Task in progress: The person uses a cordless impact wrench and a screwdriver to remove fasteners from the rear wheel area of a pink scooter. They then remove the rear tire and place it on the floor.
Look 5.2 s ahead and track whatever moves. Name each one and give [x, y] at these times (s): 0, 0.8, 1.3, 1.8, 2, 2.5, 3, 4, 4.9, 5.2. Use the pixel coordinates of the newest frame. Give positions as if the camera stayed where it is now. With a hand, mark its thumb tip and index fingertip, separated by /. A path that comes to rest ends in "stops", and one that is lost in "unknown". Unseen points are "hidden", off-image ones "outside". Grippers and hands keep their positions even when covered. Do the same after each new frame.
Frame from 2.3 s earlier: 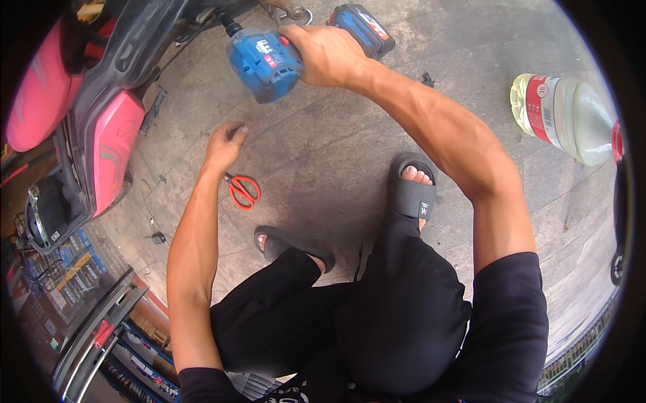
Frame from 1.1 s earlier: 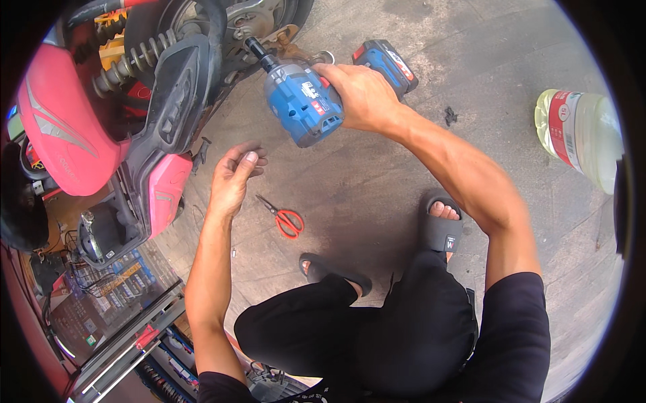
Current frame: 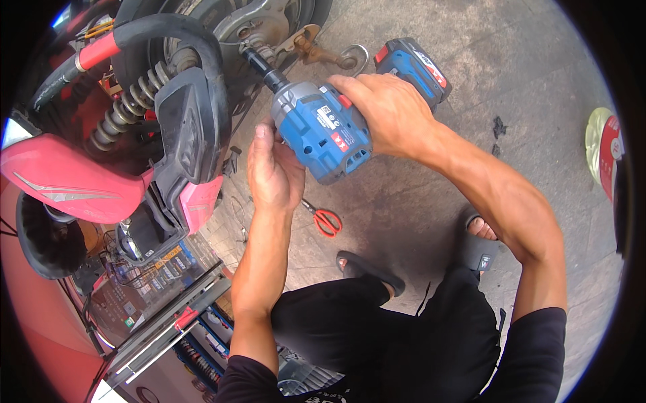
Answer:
blue cordless impact wrench: [338, 123] [339, 139] [334, 137] [332, 143] [338, 137] [346, 110] [351, 124] [328, 129] [334, 120] [333, 120]
left hand: [257, 123]/[282, 109] [248, 116]/[260, 106] [249, 112]/[257, 103] [231, 120]/[235, 114] [234, 118]/[236, 114] [241, 118]/[241, 113] [244, 123]/[239, 110] [249, 122]/[242, 112] [244, 125]/[244, 117] [244, 126]/[244, 117]
right hand: [353, 120]/[334, 82] [366, 132]/[344, 107] [362, 127]/[333, 101] [356, 131]/[333, 112] [362, 126]/[342, 106] [371, 105]/[348, 78] [339, 152]/[342, 127] [315, 126]/[305, 112] [311, 127]/[307, 115] [309, 129]/[306, 115]

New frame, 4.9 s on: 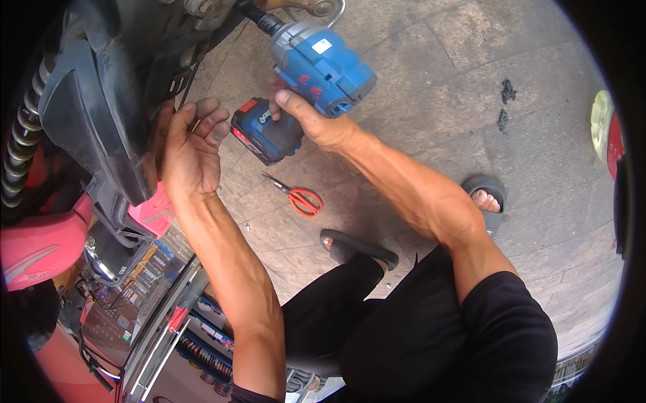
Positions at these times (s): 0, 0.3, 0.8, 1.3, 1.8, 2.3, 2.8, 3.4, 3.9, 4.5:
blue cordless impact wrench: [306, 84] [305, 84] [304, 84] [314, 90] [389, 141] [407, 154] [421, 148] [431, 144] [434, 142] [436, 141]
left hand: [187, 108]/[187, 97] [187, 109]/[186, 97] [189, 108]/[188, 98] [184, 107]/[181, 97] [299, 87]/[316, 88] [343, 119]/[334, 109] [296, 91]/[294, 95] [187, 88]/[190, 89] [181, 87]/[182, 86] [180, 66]/[179, 59]
right hand: [276, 96]/[269, 81] [274, 99]/[267, 81] [274, 98]/[267, 86] [289, 114]/[285, 95] [368, 167]/[368, 152] [388, 172]/[379, 157] [402, 161]/[389, 145] [416, 154]/[402, 141] [419, 152]/[405, 140] [421, 152]/[407, 137]

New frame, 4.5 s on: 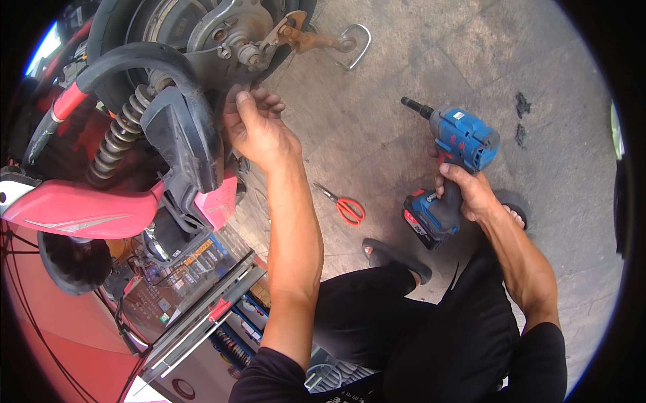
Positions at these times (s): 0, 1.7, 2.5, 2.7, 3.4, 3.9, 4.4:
blue cordless impact wrench: [456, 157] [458, 164] [462, 163] [463, 162] [466, 167] [457, 199] [435, 211]
left hand: [241, 95]/[240, 89] [275, 110]/[241, 111] [274, 109]/[242, 107] [276, 108]/[244, 106] [274, 110]/[244, 106] [287, 121]/[274, 112] [303, 159]/[303, 153]
right hand: [440, 166]/[432, 154] [446, 170]/[436, 159] [451, 166]/[445, 162] [453, 165]/[449, 164] [453, 172]/[451, 169] [442, 210]/[442, 204] [426, 224]/[423, 215]

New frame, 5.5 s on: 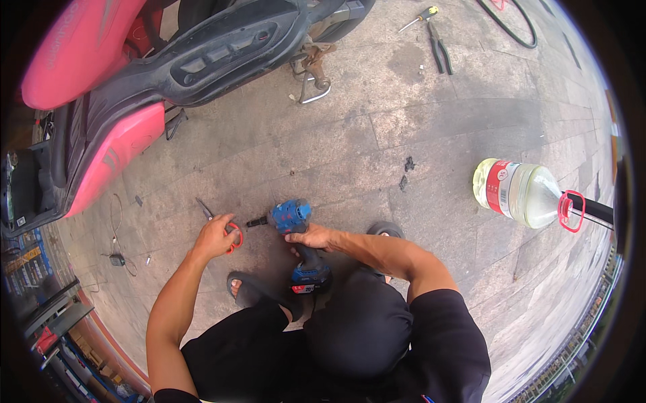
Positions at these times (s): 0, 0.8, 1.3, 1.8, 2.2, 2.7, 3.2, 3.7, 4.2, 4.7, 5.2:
yellow and gray screwdriver: [423, 16] hidden hidden hidden [325, 173] [276, 159] [276, 147] [275, 146] [276, 143] [274, 142] [272, 136]
left hand: [236, 233]/[232, 216] [272, 69]/[231, 6] [280, 77]/outside [278, 81]/[224, 2] [296, 152]/[318, 180] [270, 143]/[269, 140] [277, 128]/[275, 124] [276, 126]/[273, 122] [272, 124]/[275, 116] [272, 127]/[276, 120] [216, 99]/[209, 88]
right hand: [284, 237]/[286, 238] [393, 53]/[392, 50] unknown

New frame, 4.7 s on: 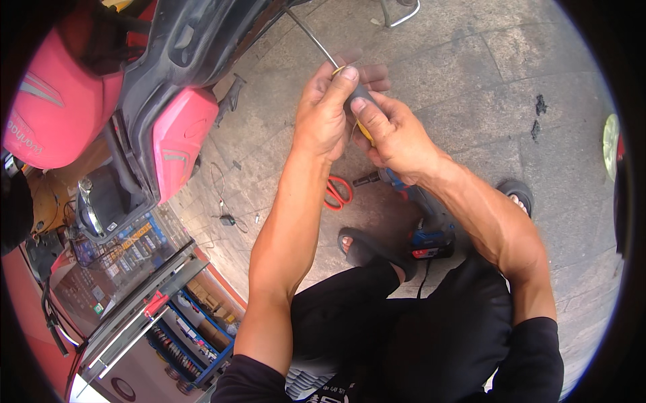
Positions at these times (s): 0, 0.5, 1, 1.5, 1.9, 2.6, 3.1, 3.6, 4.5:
yellow and gray screwdriver: [354, 94] [348, 86] [366, 67] [364, 73] [363, 73] [372, 76] [374, 73] [399, 66] [400, 55]
left hand: [353, 68]/[358, 56] [265, 53]/[254, 42] [253, 35]/[251, 32] [257, 10]/outside outside outside outside outside outside
right hand: [352, 101]/[344, 114] [346, 108]/[348, 115] [376, 72]/[367, 94] [393, 73]/[371, 81] [364, 95]/[372, 67] [392, 77]/[368, 72] [399, 77]/[367, 69] [404, 82]/[410, 71] [457, 93]/[424, 91]

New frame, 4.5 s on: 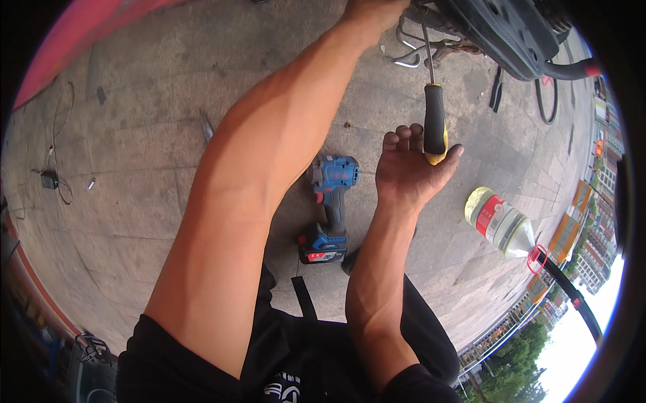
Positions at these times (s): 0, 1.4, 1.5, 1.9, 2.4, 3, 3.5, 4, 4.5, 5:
yellow and gray screwdriver: [434, 102] [432, 101] [434, 101] [436, 102] [431, 102] [432, 102] [409, 93] [370, 79] [377, 85] [424, 100]
right hand: [456, 148]/[432, 132] [451, 144]/[429, 126] [458, 154]/[436, 132] [457, 153]/[437, 137] [453, 148]/[429, 129] [450, 142]/[430, 129] [424, 130]/[407, 122] [375, 112]/[355, 101] [389, 126]/[370, 108] [409, 130]/[418, 119]

